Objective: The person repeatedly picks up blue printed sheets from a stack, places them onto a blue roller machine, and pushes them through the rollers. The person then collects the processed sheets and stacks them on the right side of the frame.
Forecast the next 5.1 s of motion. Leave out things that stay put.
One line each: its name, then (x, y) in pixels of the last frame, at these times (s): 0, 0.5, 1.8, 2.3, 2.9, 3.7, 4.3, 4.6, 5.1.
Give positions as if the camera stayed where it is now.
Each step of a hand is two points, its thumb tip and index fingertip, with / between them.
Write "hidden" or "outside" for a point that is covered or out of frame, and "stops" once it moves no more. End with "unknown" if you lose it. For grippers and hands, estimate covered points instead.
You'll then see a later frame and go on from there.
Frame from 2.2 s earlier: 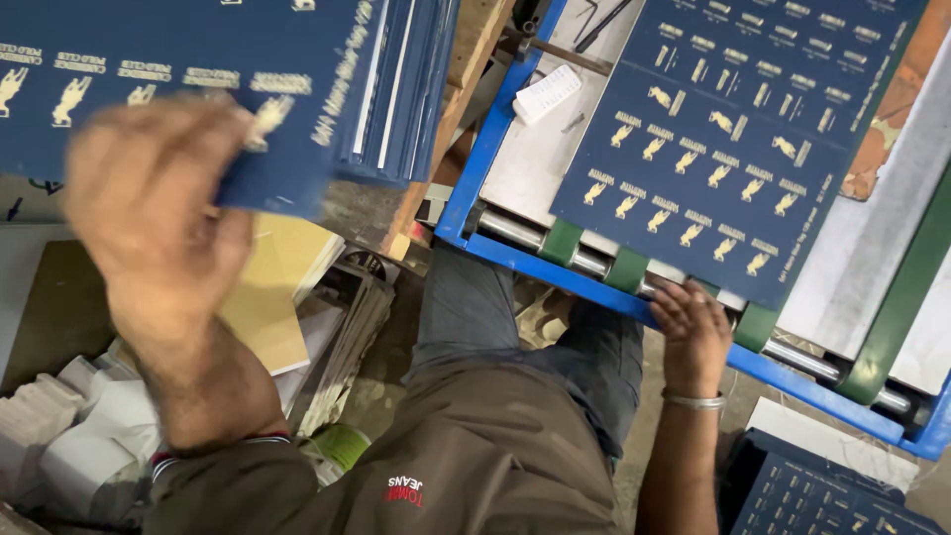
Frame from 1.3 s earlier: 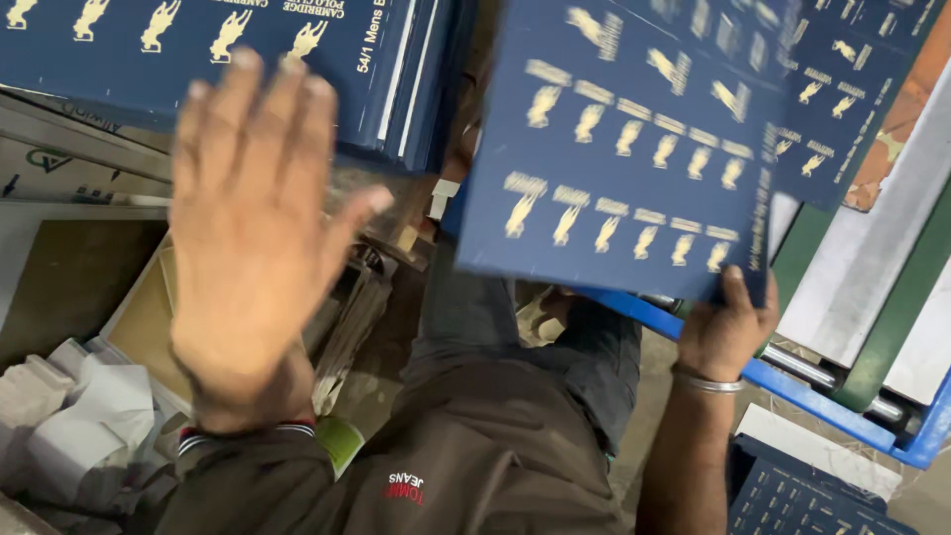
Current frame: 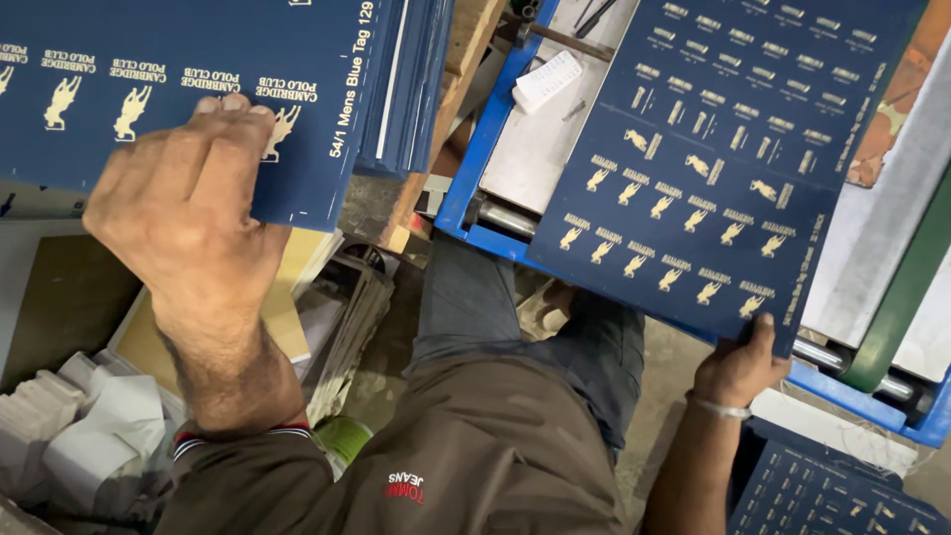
blue printed sheet: (721, 156) (735, 120) (735, 120) hidden hidden hidden hidden hidden hidden
blue printed sheet: (171, 82) (130, 63) (713, 171) (698, 196) (726, 137) (788, 84) hidden hidden hidden
blue printed sheet: hidden (303, 84) (167, 60) (183, 60) (178, 61) (384, 144) (723, 149) (706, 179) (699, 186)
blue printed sheet: hidden hidden hidden hidden hidden (39, 45) (176, 58) (193, 71) (209, 70)
left hand: (243, 166)/(254, 131) (225, 171)/(221, 103) (310, 158)/(266, 84) (270, 164)/(264, 125) (274, 170)/(265, 129) (535, 334)/(544, 255) (295, 149)/(260, 73) (233, 166)/(265, 106) (223, 176)/(258, 124)
right hand: (767, 316)/(770, 308) (677, 281)/(662, 264) (761, 339)/(776, 324) (731, 367)/(749, 357) (744, 278)/(742, 278) (603, 242)/(600, 199) (781, 293)/(809, 283) (750, 341)/(768, 329) (738, 347)/(750, 343)

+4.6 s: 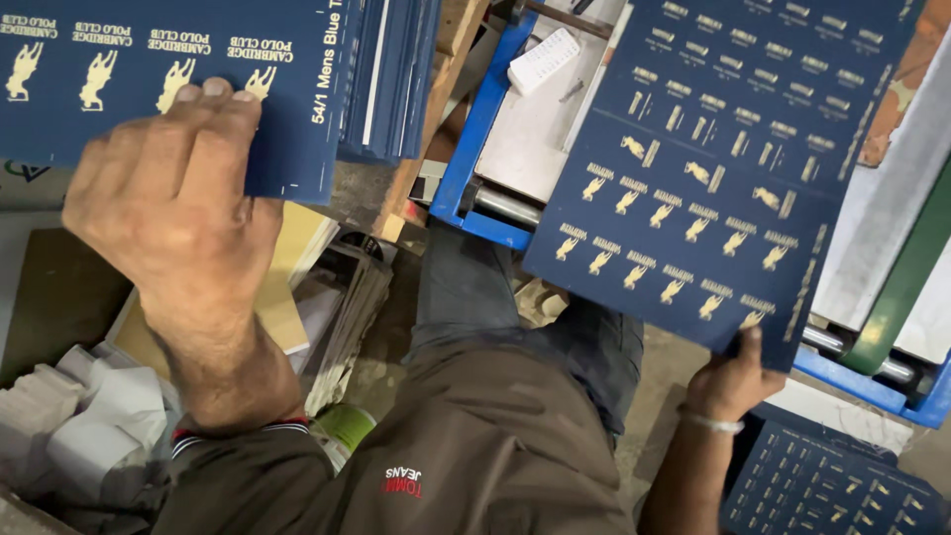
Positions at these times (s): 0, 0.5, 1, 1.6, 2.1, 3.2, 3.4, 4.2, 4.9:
blue printed sheet: (706, 163) (699, 171) (726, 120) (755, 67) (755, 67) hidden hidden hidden hidden
blue printed sheet: (156, 74) (173, 72) (157, 74) (334, 139) (660, 90) (708, 141) (718, 124) (801, 63) hidden
blue printed sheet: hidden hidden hidden outside outside (149, 27) (141, 20) (219, 27) (695, 78)
left hand: (209, 171)/(238, 107) (200, 181)/(232, 126) (261, 180)/(238, 120) (521, 307)/(536, 248) (328, 174)/(259, 78) (251, 160)/(257, 119) (256, 159)/(257, 122) (375, 176)/(376, 143) (317, 144)/(242, 62)
right hand: (751, 328)/(769, 316) (739, 335)/(751, 330) (723, 275)/(712, 276) (578, 292)/(565, 225) (756, 246)/(781, 228) (739, 318)/(755, 307) (753, 285)/(767, 275) (641, 263)/(630, 210) (766, 229)/(788, 221)

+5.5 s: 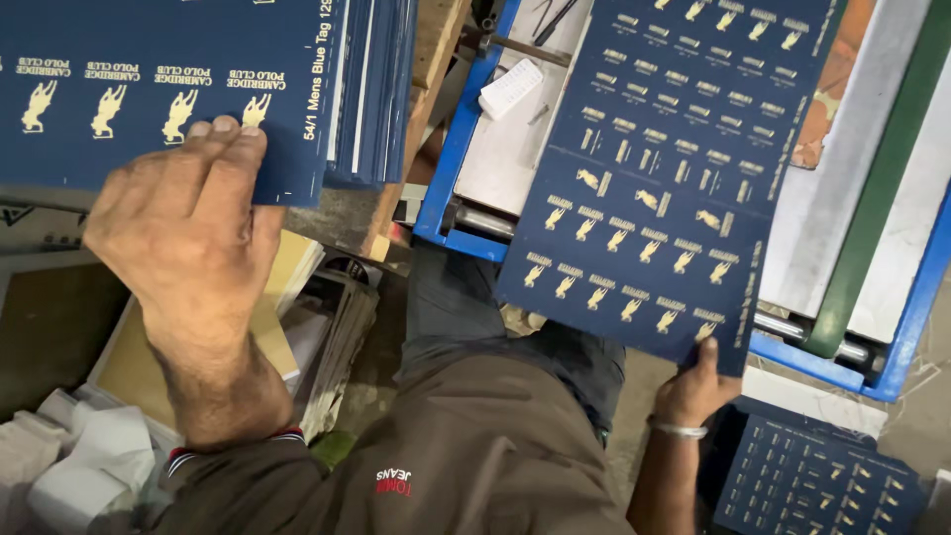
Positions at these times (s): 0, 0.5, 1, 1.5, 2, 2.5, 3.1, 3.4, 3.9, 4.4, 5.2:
blue printed sheet: (661, 178) (668, 157) (678, 106) (691, 79) (691, 79) hidden hidden hidden hidden hidden hidden
blue printed sheet: (156, 82) (155, 70) (135, 74) (258, 143) (588, 116) (672, 154) (663, 160) (667, 134) (709, 77) (709, 77) hidden
blue printed sheet: hidden hidden hidden outside outside (123, 93) (144, 83) (129, 92) (150, 64) (304, 122) (693, 149)
left hand: (262, 189)/(247, 138) (247, 188)/(251, 148) (261, 218)/(238, 161) (455, 265)/(453, 236) (345, 207)/(275, 118) (286, 174)/(262, 121) (281, 182)/(251, 134) (256, 187)/(248, 143) (209, 193)/(185, 124) (423, 249)/(427, 193) (302, 163)/(241, 93)
right hand: (708, 340)/(725, 327) (717, 306)/(724, 300) (708, 259)/(701, 257) (602, 279)/(580, 228) (708, 236)/(724, 215) (738, 301)/(753, 285) (718, 316)/(734, 300) (735, 265)/(744, 256) (696, 259)/(692, 251) (571, 279)/(557, 214) (741, 290)/(756, 278)

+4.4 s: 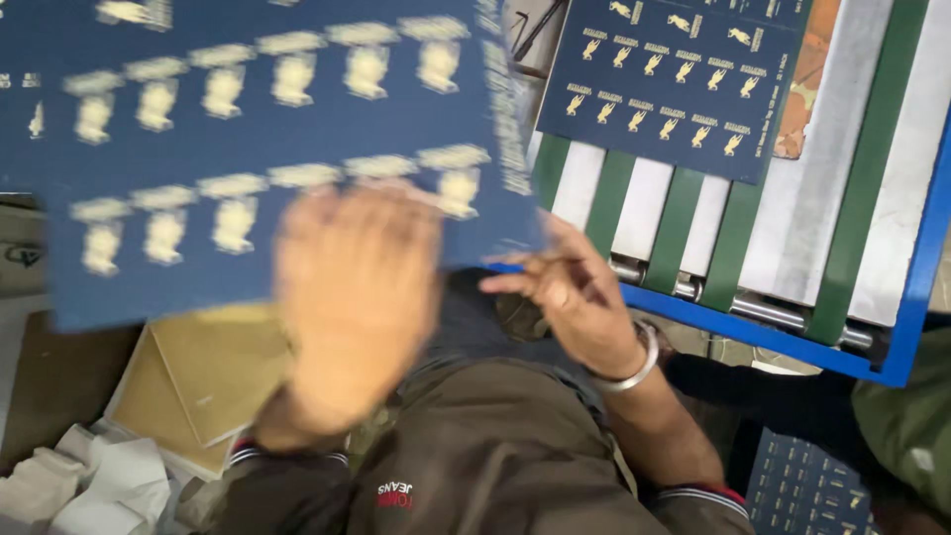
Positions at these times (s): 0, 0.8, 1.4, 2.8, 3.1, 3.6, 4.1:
blue printed sheet: (282, 141) (669, 148) (642, 151) (653, 56) (653, 56) hidden hidden
blue printed sheet: (18, 97) (18, 97) (139, 108) (274, 159) (459, 157) (649, 135) (638, 153)
blue printed sheet: hidden hidden hidden outside outside (119, 124) (132, 121)
left hand: (409, 257)/(408, 203) (290, 184)/(228, 123) (231, 217)/(229, 173) (447, 276)/(443, 210) (407, 307)/(363, 212) (227, 208)/(214, 147) (214, 225)/(223, 170)
right hand: (553, 276)/(535, 216) (730, 280)/(744, 268) (701, 294)/(709, 283) (521, 278)/(495, 216) (633, 209)/(639, 176) (729, 273)/(737, 259) (706, 294)/(711, 285)

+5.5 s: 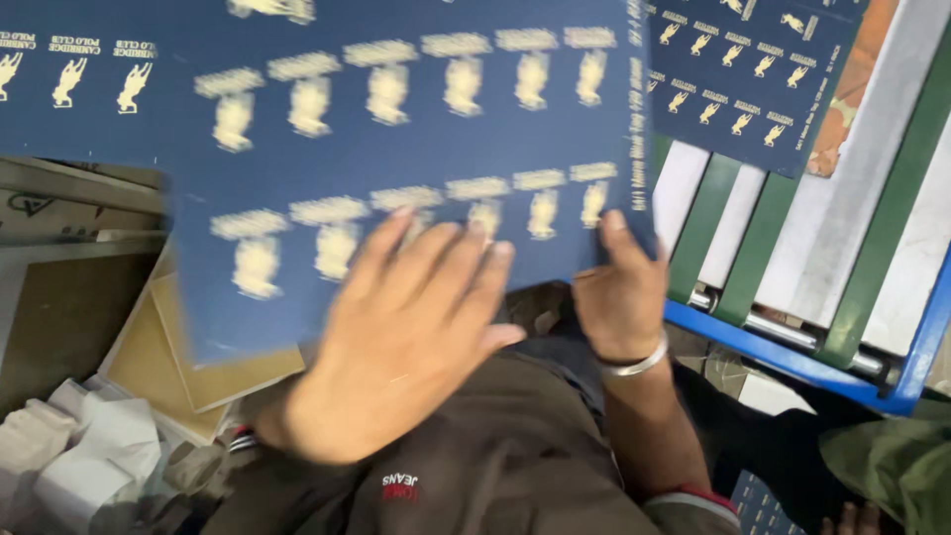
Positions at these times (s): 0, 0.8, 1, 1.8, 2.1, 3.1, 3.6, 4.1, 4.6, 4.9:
blue printed sheet: (409, 149) (686, 170) (660, 179) (702, 111) (702, 111) hidden hidden hidden hidden hidden
blue printed sheet: (74, 74) (196, 74) (190, 69) (204, 94) (167, 78) (691, 155) (659, 187) (675, 141) (649, 111) (649, 111)
blue printed sheet: hidden hidden hidden hidden (336, 137) (196, 81) (214, 89) (200, 111) (134, 146) (382, 164)
left hand: (510, 331)/(498, 246) (283, 185)/(280, 123) (261, 159)/(267, 129) (306, 211)/(264, 144) (285, 190)/(285, 155) (278, 161)/(287, 115) (256, 174)/(274, 117) (258, 195)/(271, 138) (253, 195)/(250, 127) (514, 275)/(500, 207)
right hand: (613, 221)/(614, 185) (730, 330)/(743, 320) (705, 344)/(718, 332) (695, 269)/(688, 262) (628, 265)/(609, 223) (749, 294)/(762, 284) (697, 350)/(711, 337) (728, 275)/(739, 268) (661, 262)/(646, 248) (610, 278)/(591, 217)

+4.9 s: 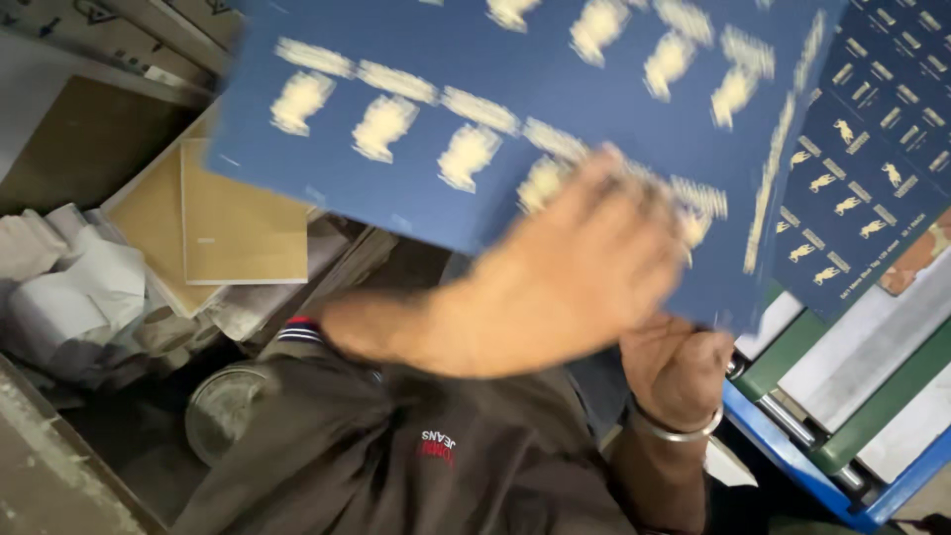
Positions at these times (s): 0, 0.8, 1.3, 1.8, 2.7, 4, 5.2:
blue printed sheet: (528, 119) (797, 214) (738, 244) (762, 201) (853, 136) (853, 136) hidden
blue printed sheet: hidden outside outside outside outside (734, 246) (831, 157)
blue printed sheet: hidden hidden hidden hidden (432, 8) outside outside
left hand: (630, 275)/(654, 203) (461, 107)/(486, 34) (463, 87)/(488, 61) (461, 148)/(456, 50) outside (438, 109)/(477, 21) (430, 99)/(462, 27)
right hand: (714, 308)/(703, 243) (788, 364)/(809, 360) (713, 402)/(730, 394) (757, 346)/(766, 346) (700, 267)/(688, 231) (718, 393)/(734, 386) (731, 296)/(718, 270)

